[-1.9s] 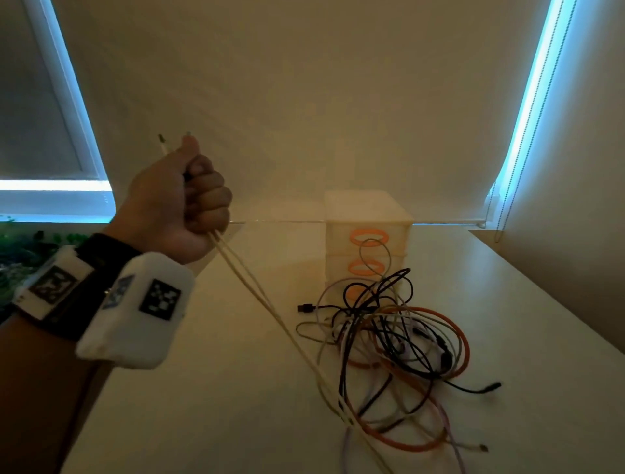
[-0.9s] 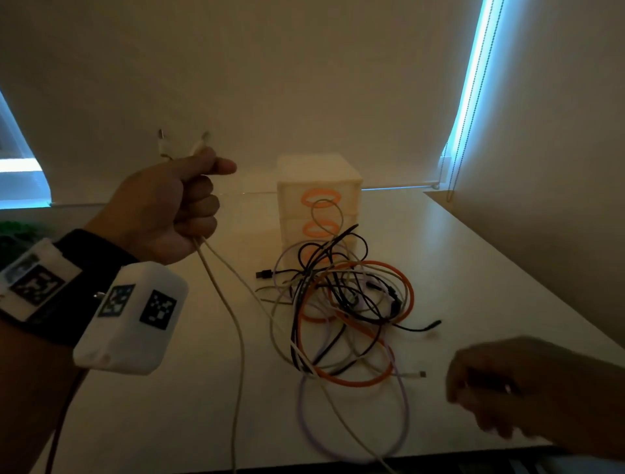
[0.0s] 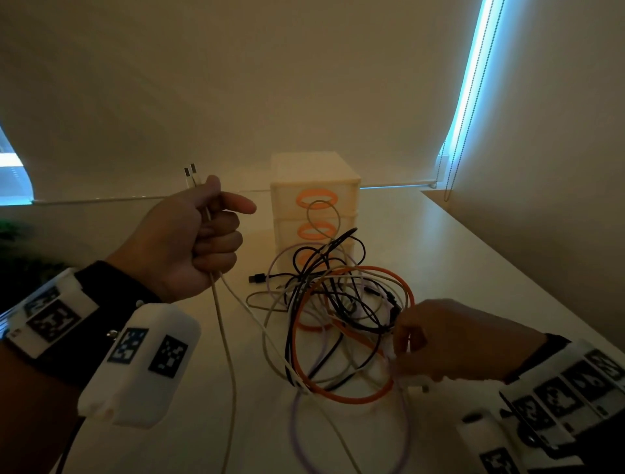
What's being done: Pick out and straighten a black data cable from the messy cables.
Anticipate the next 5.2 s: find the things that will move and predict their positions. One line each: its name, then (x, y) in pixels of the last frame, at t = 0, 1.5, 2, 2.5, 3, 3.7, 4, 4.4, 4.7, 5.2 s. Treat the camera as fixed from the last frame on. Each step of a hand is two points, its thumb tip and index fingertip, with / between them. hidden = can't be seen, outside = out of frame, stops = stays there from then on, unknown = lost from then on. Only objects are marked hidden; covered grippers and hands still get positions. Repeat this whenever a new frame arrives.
white data cable: (283, 357) (278, 363) (271, 357) (267, 339) (238, 341) (230, 344) (238, 340) (247, 339) (263, 323) (261, 309)
beige data cable: (228, 352) (231, 354) (232, 349) (237, 340) (206, 344) (201, 341) (211, 337) (219, 329) (238, 311) (234, 293)
black data cable: (327, 291) (318, 287) (317, 270) (327, 269) (299, 293) (294, 295) (294, 292) (291, 270) (294, 264) (284, 264)
tangle of orange, black and white cables: (342, 327) (336, 326) (332, 324) (341, 323) (337, 336) (337, 336) (342, 333) (342, 321) (343, 312) (336, 318)
left hand: (219, 177)/(249, 207) (237, 195)/(264, 225) (255, 208)/(281, 234) (270, 218)/(296, 238) (213, 228)/(242, 244) (207, 232)/(232, 247) (219, 230)/(244, 245) (232, 223)/(256, 240) (259, 207)/(269, 214) (249, 188)/(261, 200)
right hand: (384, 366)/(396, 356) (322, 216)/(323, 221) (333, 167)/(309, 156) (371, 195)/(375, 176) (270, 251)/(267, 259) (282, 282)/(293, 275) (289, 271)/(297, 272) (277, 245)/(263, 219) (272, 213)/(277, 150) (254, 226)/(263, 181)

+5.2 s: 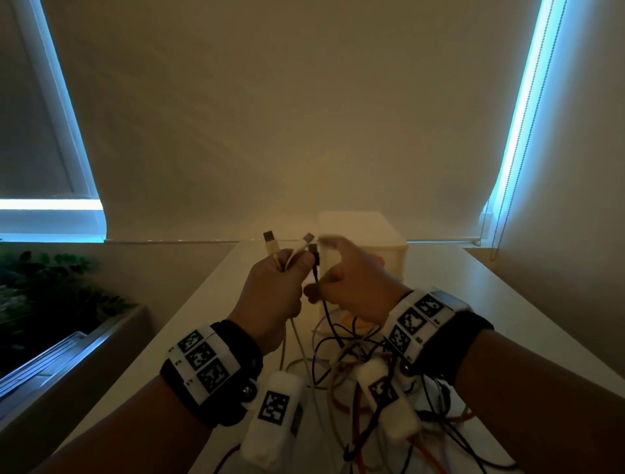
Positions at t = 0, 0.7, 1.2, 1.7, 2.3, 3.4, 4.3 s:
white data cable: (308, 376) (277, 330) (278, 340) (285, 329) (263, 345) (269, 353) (301, 350)
beige data cable: (282, 357) (275, 333) (276, 343) (283, 331) (260, 350) (266, 358) (298, 355)
black data cable: (334, 332) (337, 295) (365, 285) (338, 317) (339, 280) (340, 288) (326, 285)
left hand: (304, 254)/(313, 264) (241, 208)/(273, 249) (282, 249)/(289, 260) (276, 215)/(316, 232) (280, 237)/(304, 266) (267, 223)/(302, 222) (308, 258)/(339, 272)
right hand: (306, 289)/(315, 246) (319, 266)/(311, 293) (360, 235)/(347, 250) (308, 283)/(306, 303) (335, 273)/(340, 290) (351, 294)/(355, 309) (325, 256)/(322, 276)

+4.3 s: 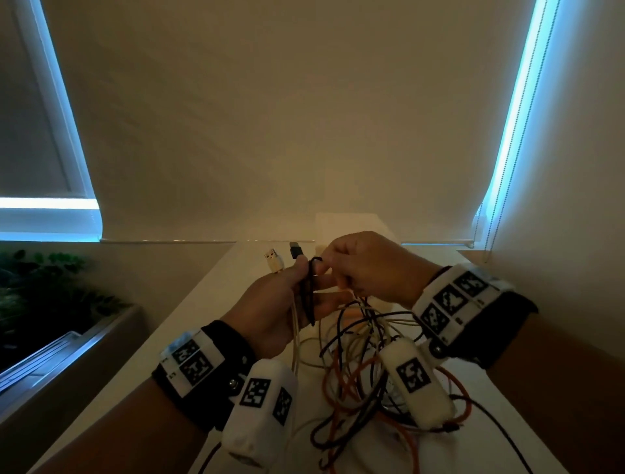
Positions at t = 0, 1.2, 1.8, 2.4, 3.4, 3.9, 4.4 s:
white data cable: (297, 347) (293, 367) (297, 357) (272, 344) (298, 357) (309, 341) (293, 347)
beige data cable: (294, 352) (291, 372) (294, 362) (267, 354) (295, 363) (307, 346) (287, 352)
black data cable: (322, 283) (327, 292) (318, 290) (303, 273) (334, 303) (328, 271) (315, 263)
tangle of orange, black and white cables: (371, 386) (394, 394) (371, 410) (369, 407) (388, 395) (371, 378) (360, 369)
left hand: (304, 257)/(335, 271) (321, 280)/(351, 298) (277, 229)/(316, 231) (244, 197)/(277, 190) (337, 280)/(355, 311) (298, 245)/(328, 250) (270, 224)/(302, 228)
right hand: (321, 255)/(318, 274) (336, 270)/(368, 275) (336, 306)/(344, 328) (350, 307)/(351, 321) (342, 281)/(355, 294) (362, 309)/(346, 293) (379, 297)/(368, 296)

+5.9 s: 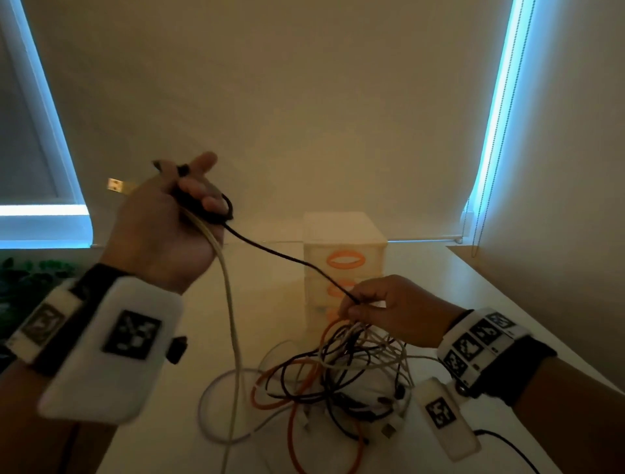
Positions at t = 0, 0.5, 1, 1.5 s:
white data cable: (235, 337) (249, 337) (284, 336) (262, 354)
beige data cable: (235, 347) (247, 347) (282, 341) (258, 359)
black data cable: (264, 248) (274, 269) (289, 288) (293, 279)
left hand: (196, 184)/(222, 178) (219, 201)/(257, 200) (263, 224)/(298, 228) (270, 214)/(306, 222)
right hand: (348, 308)/(341, 312) (371, 256)/(358, 263) (312, 304)/(301, 305) (361, 267)/(370, 278)

